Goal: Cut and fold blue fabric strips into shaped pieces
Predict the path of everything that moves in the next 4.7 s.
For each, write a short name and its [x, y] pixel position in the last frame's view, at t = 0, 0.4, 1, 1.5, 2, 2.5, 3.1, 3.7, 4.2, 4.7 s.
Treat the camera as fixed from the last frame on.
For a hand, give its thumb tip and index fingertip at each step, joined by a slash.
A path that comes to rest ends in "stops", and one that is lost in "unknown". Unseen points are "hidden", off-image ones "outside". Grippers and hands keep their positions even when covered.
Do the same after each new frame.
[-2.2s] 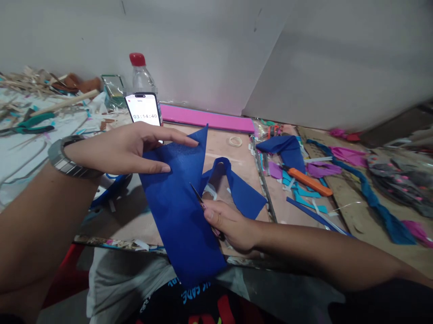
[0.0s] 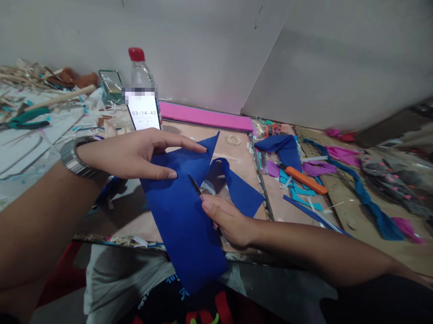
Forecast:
small thread snips: [202, 195] [201, 195] [200, 195] [200, 195] [201, 194] [202, 192] [201, 193] [201, 191] [207, 193] outside
long blue fabric strip: [221, 167] [223, 168] [222, 168] [222, 167] [223, 167] [223, 167] [227, 172] [227, 173] [219, 171] [185, 169]
long blue fabric piece: [183, 218] [188, 229] [187, 228] [188, 229] [188, 228] [188, 228] [194, 244] [195, 246] [191, 213] [316, 67]
left hand: [183, 174]/[207, 151] [184, 181]/[212, 160] [184, 181]/[210, 161] [185, 183]/[211, 161] [185, 183]/[210, 159] [187, 185]/[211, 159] [194, 192]/[218, 169] [192, 194]/[221, 171] [183, 150]/[195, 118] [123, 114]/[127, 110]
right hand: [202, 200]/[201, 217] [202, 201]/[202, 219] [199, 201]/[183, 210] [200, 200]/[183, 208] [201, 198]/[185, 208] [202, 197]/[185, 207] [201, 196]/[181, 199] [200, 196]/[181, 201] [191, 233]/[182, 209] [357, 7]/outside

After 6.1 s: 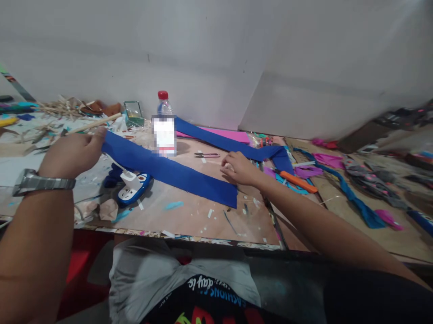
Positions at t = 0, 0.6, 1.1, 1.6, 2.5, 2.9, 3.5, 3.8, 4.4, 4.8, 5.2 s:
left hand: [108, 131]/[101, 149] [142, 136]/[129, 126] [222, 194]/[222, 175] [238, 212]/[233, 188] [235, 208]/[231, 188] [235, 207]/[232, 186] [235, 207]/[233, 188] stops
right hand: [220, 170]/[222, 167] [228, 182]/[227, 182] [232, 180]/[234, 173] [233, 180]/[230, 176] [238, 176]/[237, 172] [233, 180]/[234, 175] [236, 175]/[233, 177] [235, 183]/[230, 174] [234, 179]/[231, 179] [240, 180]/[233, 175] [234, 181]/[232, 181]

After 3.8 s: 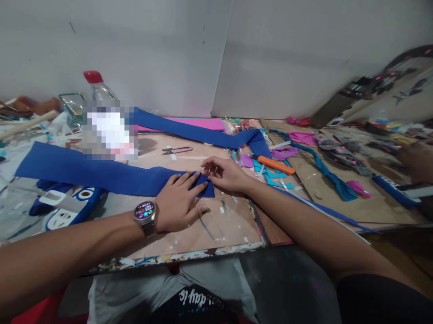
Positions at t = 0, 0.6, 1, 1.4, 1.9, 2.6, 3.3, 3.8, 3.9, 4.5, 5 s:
right hand: [209, 178]/[202, 168] [207, 172]/[204, 173] [214, 173]/[206, 169] [208, 175]/[206, 176] [210, 175]/[204, 175] [211, 176]/[206, 171] [205, 176]/[205, 172] [203, 180]/[203, 175] stops

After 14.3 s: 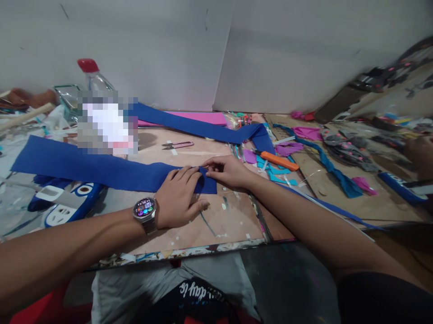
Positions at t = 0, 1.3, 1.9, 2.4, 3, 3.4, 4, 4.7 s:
right hand: [206, 174]/[201, 168] [206, 173]/[209, 175] [207, 174]/[211, 175] [211, 167]/[208, 168] [208, 175]/[207, 173] [208, 175]/[207, 171] [209, 175]/[204, 172] [210, 175]/[204, 174]

